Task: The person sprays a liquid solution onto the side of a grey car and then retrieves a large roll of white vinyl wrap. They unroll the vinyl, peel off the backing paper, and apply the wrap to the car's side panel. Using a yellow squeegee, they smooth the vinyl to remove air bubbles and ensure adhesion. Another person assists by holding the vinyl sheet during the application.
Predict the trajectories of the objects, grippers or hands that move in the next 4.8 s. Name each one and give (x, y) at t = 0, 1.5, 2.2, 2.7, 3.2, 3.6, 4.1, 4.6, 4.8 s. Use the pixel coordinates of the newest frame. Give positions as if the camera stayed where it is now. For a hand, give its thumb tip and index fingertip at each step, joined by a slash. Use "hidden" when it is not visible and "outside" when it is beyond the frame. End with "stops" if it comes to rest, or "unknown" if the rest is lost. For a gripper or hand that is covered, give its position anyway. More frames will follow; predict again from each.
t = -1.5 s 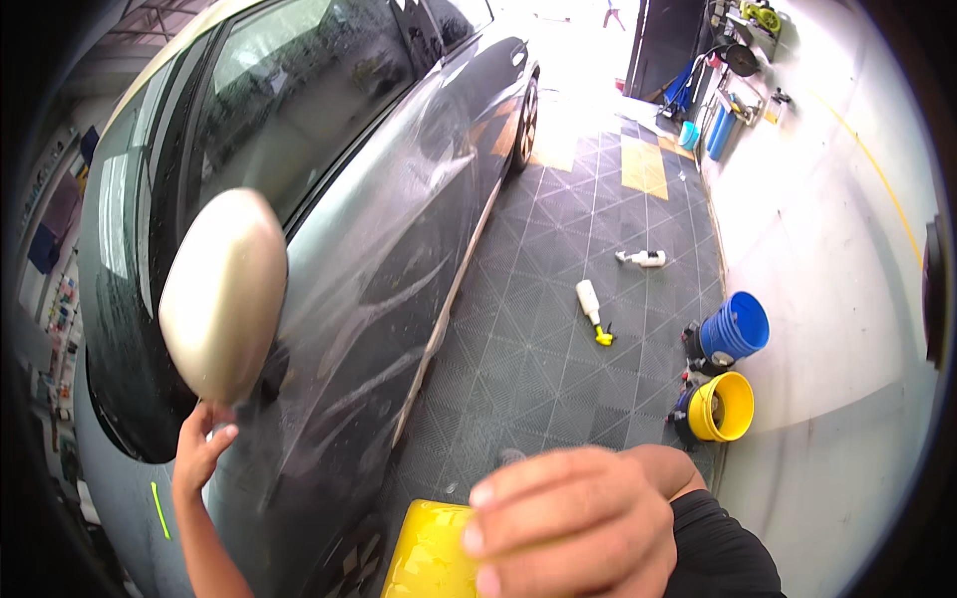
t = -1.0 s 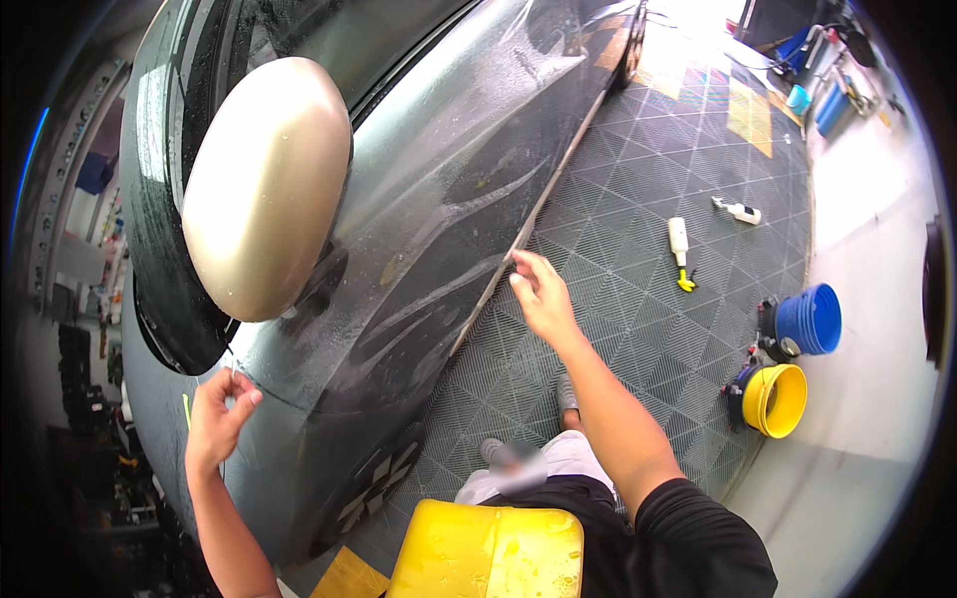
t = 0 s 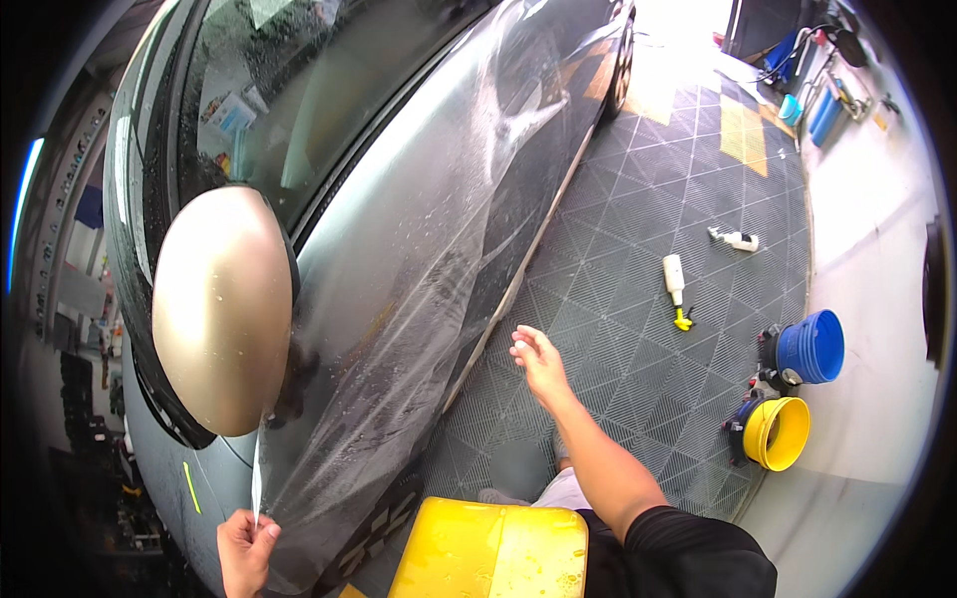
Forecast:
yellow squeegee: (490, 553) (533, 31) (550, 24) (540, 69) (513, 62) (521, 12) (509, 25) (518, 108) (543, 168)
clear vinyl film sheet: (426, 284) (460, 226) (469, 210) (458, 245) (447, 246) (449, 236) (443, 235) (449, 233) (432, 229)
left hand: (276, 525)/(273, 528) (250, 538)/(249, 543) (258, 520)/(246, 517) (245, 541)/(234, 539) (249, 541)/(238, 534) (248, 535)/(234, 521) (256, 527)/(243, 509) (247, 486)/(235, 494) (257, 511)/(244, 510)
right hand: (517, 341)/(519, 323) (534, 45)/(535, 42) (568, 55)/(556, 34) (551, 95)/(535, 76) (524, 90)/(511, 72) (529, 58)/(517, 41) (518, 86)/(508, 60) (539, 160)/(531, 140) (569, 207)/(560, 191)

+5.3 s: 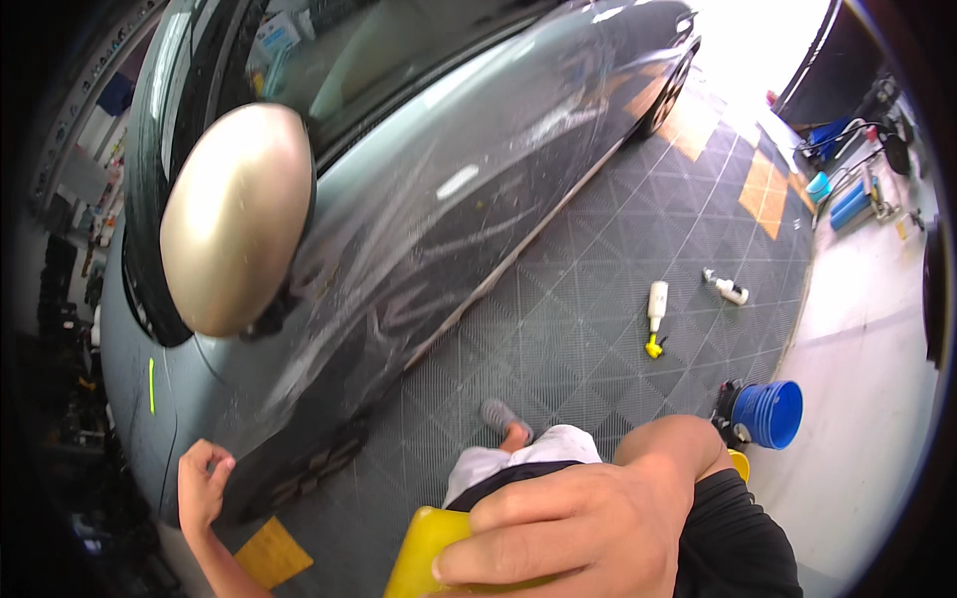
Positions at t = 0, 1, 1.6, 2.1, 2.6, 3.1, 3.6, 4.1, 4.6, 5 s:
yellow squeegee: (446, 556) (346, 494) (346, 494) (346, 494) (346, 494) (346, 494) (346, 494) (346, 494) (346, 494) (405, 515)
clear vinyl film sheet: (419, 247) (339, 327) (374, 266) (339, 267) (369, 276) (419, 278) (452, 299) (420, 263) (418, 266) (423, 238)
left hand: (231, 465)/(224, 464) (141, 474)/(143, 466) (136, 435)/(138, 428) unknown
right hand: outside (368, 402)/(354, 403) (370, 421)/(354, 424) (366, 395)/(359, 399) (364, 394)/(366, 399) (435, 455)/(435, 459) (468, 497)/(466, 498) (424, 454)/(423, 456) (542, 426)/(549, 407) (443, 590)/(426, 579)

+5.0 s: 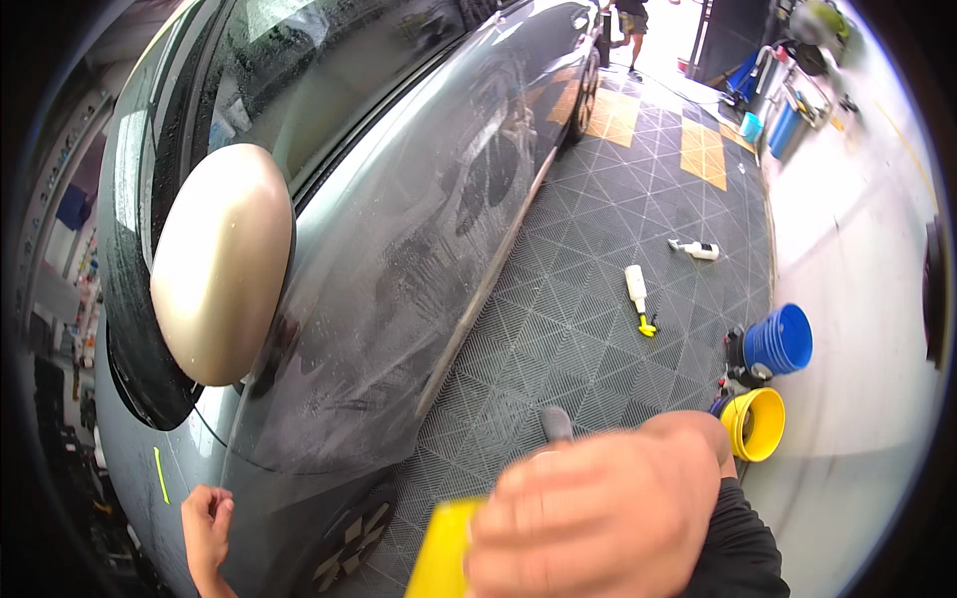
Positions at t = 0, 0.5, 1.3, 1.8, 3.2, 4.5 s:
yellow squeegee: (453, 550) (493, 80) (452, 164) (339, 357) (278, 457) (291, 395)
clear vinyl film sheet: (396, 269) (399, 262) (383, 291) (354, 332) (321, 393) (324, 392)
left hand: (228, 510)/(225, 507) (232, 547)/(230, 546) (217, 518)/(214, 519) (216, 499)/(215, 496) (202, 480)/(203, 475) (203, 428)/(203, 425)
right hand: (524, 557)/(499, 545) (505, 92)/(504, 78) (451, 186)/(447, 168) (337, 385)/(324, 355) (281, 477)/(266, 460) (268, 445)/(255, 431)

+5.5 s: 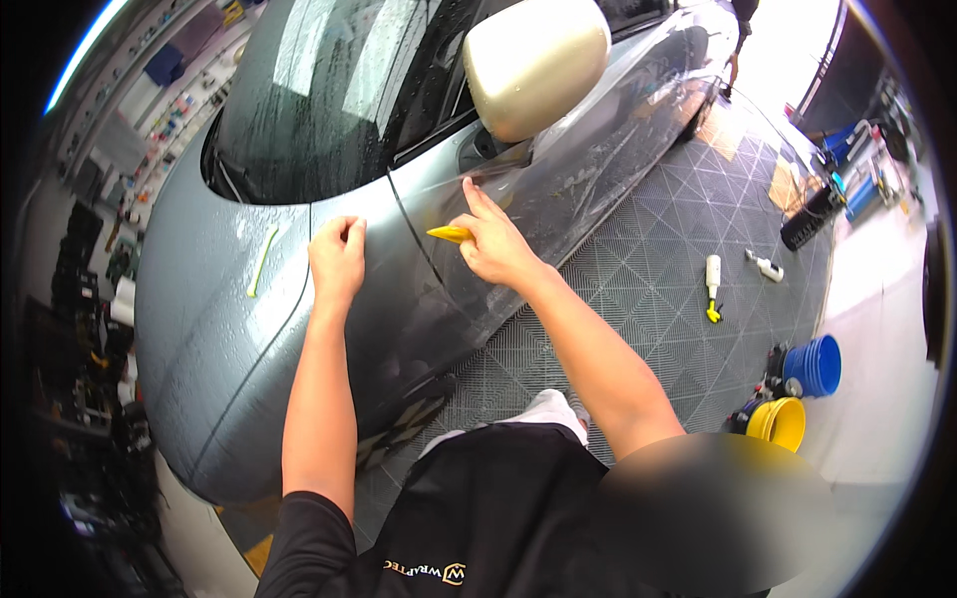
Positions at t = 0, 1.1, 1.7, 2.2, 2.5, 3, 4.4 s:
yellow squeegee: (450, 235) (447, 224) (441, 219) (445, 252) (436, 225) (435, 213) (676, 441)
clear vinyl film sheet: (561, 187) (570, 170) (570, 172) (564, 177) (562, 178) (560, 172) (467, 207)
left hand: (360, 222)/(358, 224) (353, 227)/(355, 228) (355, 218)/(352, 222) (346, 239)/(350, 244) (356, 210)/(351, 220) (372, 199)/(368, 208) (272, 191)/(272, 189)
right hand: (469, 236)/(455, 220) (468, 226)/(455, 213) (462, 219)/(452, 208) (470, 249)/(461, 237) (451, 230)/(445, 215) (454, 207)/(445, 196) (676, 445)/(680, 435)

